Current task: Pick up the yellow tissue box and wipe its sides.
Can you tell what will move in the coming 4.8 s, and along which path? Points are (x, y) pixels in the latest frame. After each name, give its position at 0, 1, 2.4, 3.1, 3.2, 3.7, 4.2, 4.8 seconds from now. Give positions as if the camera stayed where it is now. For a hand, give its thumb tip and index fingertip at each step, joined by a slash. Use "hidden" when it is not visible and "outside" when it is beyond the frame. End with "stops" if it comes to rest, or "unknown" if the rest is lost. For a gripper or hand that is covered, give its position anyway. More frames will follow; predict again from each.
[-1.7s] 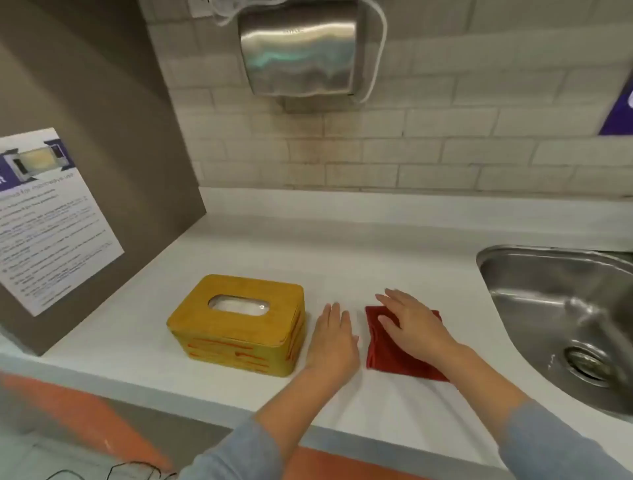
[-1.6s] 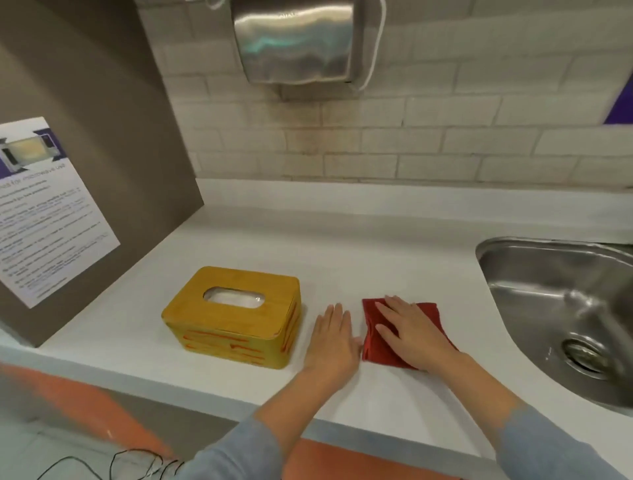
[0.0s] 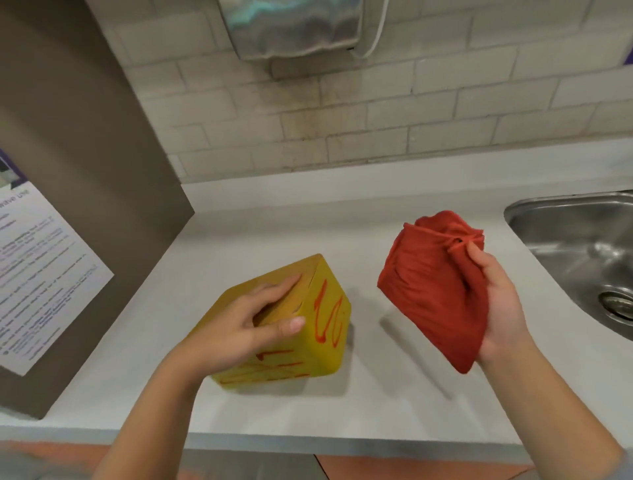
yellow tissue box: (277, 327) (278, 315) (287, 305) (280, 310) (281, 317) (277, 309) (279, 306) (285, 306)
red rag: (437, 285) (323, 247) (395, 250) (352, 242) (319, 253) (336, 303) (374, 256) (399, 302)
left hand: (304, 320)/(304, 270) (294, 252)/(294, 226) (284, 258)/(299, 247) (277, 267)/(288, 249) (288, 267)/(297, 249) (278, 275)/(279, 250) (282, 277)/(281, 247) (320, 267)/(294, 241)
right hand: (466, 245)/(427, 236) (318, 240)/(298, 216) (382, 199)/(366, 236) (345, 226)/(339, 244) (313, 235)/(301, 237) (312, 324)/(295, 285) (375, 244)/(353, 235) (406, 252)/(376, 269)

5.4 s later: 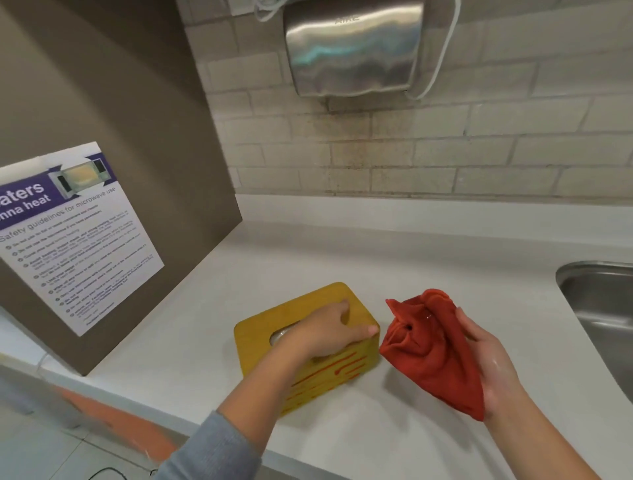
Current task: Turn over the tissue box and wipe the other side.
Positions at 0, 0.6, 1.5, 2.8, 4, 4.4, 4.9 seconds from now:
yellow tissue box: (307, 346) (309, 348) (314, 344) (306, 328) (298, 319) (299, 323) (306, 326)
red rag: (433, 348) (429, 345) (444, 340) (331, 294) (403, 335) (419, 343) (403, 318)
left hand: (378, 326)/(347, 297) (267, 411)/(291, 336) (279, 350)/(294, 332) (289, 299)/(300, 303) (264, 298)/(284, 298) (271, 301)/(287, 301) (278, 305)/(293, 306)
right hand: (443, 312)/(413, 304) (435, 300)/(400, 301) (461, 295)/(427, 293) (331, 282)/(312, 276) (402, 293)/(379, 306) (391, 319)/(396, 287) (383, 270)/(384, 261)

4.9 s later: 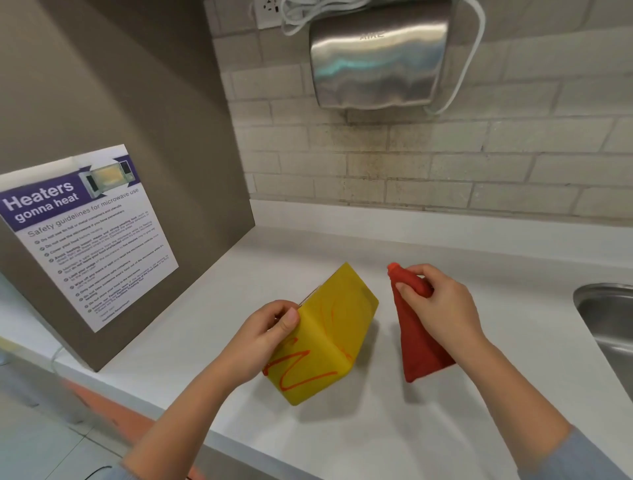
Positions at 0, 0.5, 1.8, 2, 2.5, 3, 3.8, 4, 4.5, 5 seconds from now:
yellow tissue box: (321, 335) (315, 335) (304, 322) (304, 325) (307, 333) (307, 331) (313, 328) (317, 328) (313, 329) (322, 331)
red rag: (417, 332) (367, 307) (331, 342) (357, 357) (356, 306) (347, 374) (350, 293) (346, 316) (436, 345) (442, 339)
left hand: (296, 312)/(308, 314) (292, 313)/(302, 318) (278, 296)/(290, 312) (279, 311)/(291, 316) (280, 320)/(285, 327) (287, 314)/(286, 328) (305, 303)/(310, 286) (310, 302)/(316, 285) (351, 333)/(338, 298) (383, 346)/(344, 324)
right hand: (398, 282)/(400, 273) (358, 268)/(355, 268) (320, 331)/(309, 307) (338, 335)/(330, 316) (348, 279)/(343, 267) (335, 347)/(320, 322) (344, 273)/(333, 269) (345, 301)/(332, 288) (454, 296)/(421, 291) (446, 301)/(424, 287)

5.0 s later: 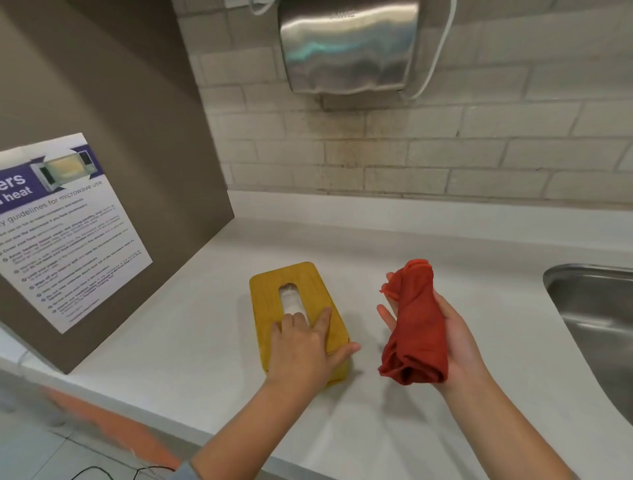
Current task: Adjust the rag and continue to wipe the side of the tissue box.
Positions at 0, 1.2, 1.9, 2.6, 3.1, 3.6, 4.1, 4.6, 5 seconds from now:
yellow tissue box: (297, 322) (304, 333) (304, 333) (304, 333) (304, 333) (304, 333) (306, 333) (320, 329) (312, 316)
red rag: (415, 325) (405, 295) (412, 278) (404, 303) (407, 306) (467, 337) (469, 331) (422, 321) (379, 303)
left hand: (358, 334)/(322, 314) (417, 243)/(412, 248) (399, 215)/(397, 219) (450, 205)/(440, 220) (408, 239)/(401, 245) (298, 359)/(306, 326) (296, 388)/(313, 333) (325, 304)/(326, 305) (328, 273)/(326, 290)
right hand: (419, 287)/(397, 274) (423, 269)/(406, 289) (466, 235)/(463, 228) (402, 282)/(404, 249) (418, 289)/(416, 305) (485, 288)/(434, 291) (514, 326)/(471, 304) (431, 307)/(416, 271) (380, 283)/(375, 257)

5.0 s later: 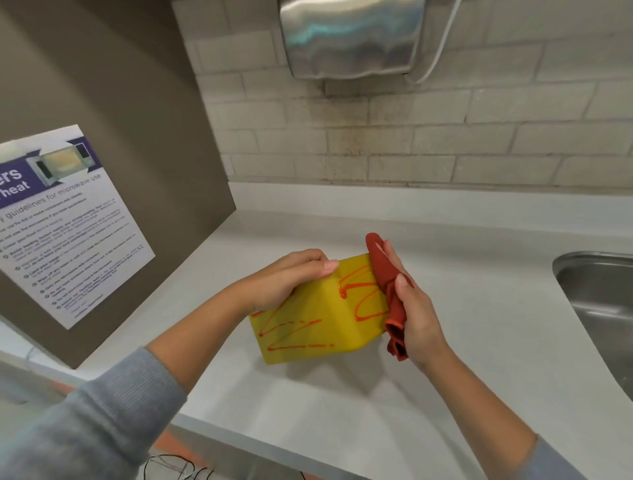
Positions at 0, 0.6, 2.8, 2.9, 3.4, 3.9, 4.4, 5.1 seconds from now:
yellow tissue box: (321, 311) (321, 312) hidden hidden (308, 308) (307, 310) (307, 312) (303, 316)
red rag: (388, 295) (388, 289) hidden hidden (455, 365) (459, 368) (448, 295) (339, 246)
left hand: (336, 266)/(334, 283) (356, 253)/(356, 274) unknown

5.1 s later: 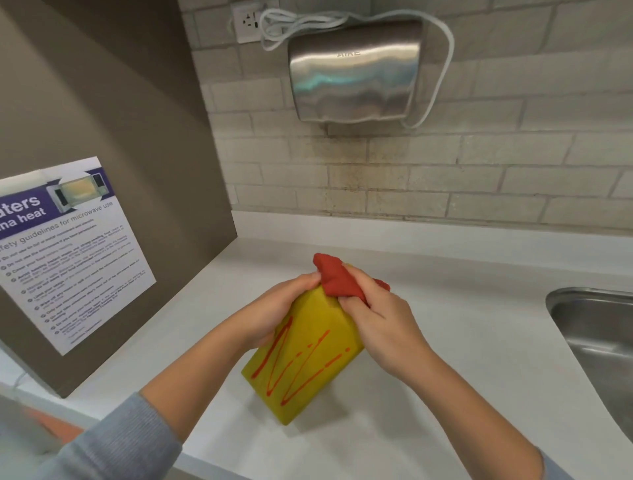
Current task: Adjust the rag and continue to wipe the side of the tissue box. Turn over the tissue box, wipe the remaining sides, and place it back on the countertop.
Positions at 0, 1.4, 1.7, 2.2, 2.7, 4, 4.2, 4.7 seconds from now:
yellow tissue box: (305, 346) (303, 335) (296, 329) (296, 338) (303, 346) (331, 349) stops
red rag: (341, 279) (339, 310) (381, 365) (339, 303) (410, 372) (461, 379) (468, 374) (453, 369)
left hand: (325, 272)/(342, 282) (294, 311)/(298, 311) (272, 315)/(282, 310) (278, 323)/(287, 319) (282, 327)/(290, 326) (392, 329)/(368, 343) (334, 334)/(331, 313) (278, 394)/(313, 332)
right hand: (336, 282)/(318, 256) (353, 329)/(335, 298) (384, 368)/(372, 330) (354, 318)/(327, 286) (411, 354)/(390, 321) (501, 367)/(461, 346) (485, 338)/(468, 342) (474, 345)/(449, 335)

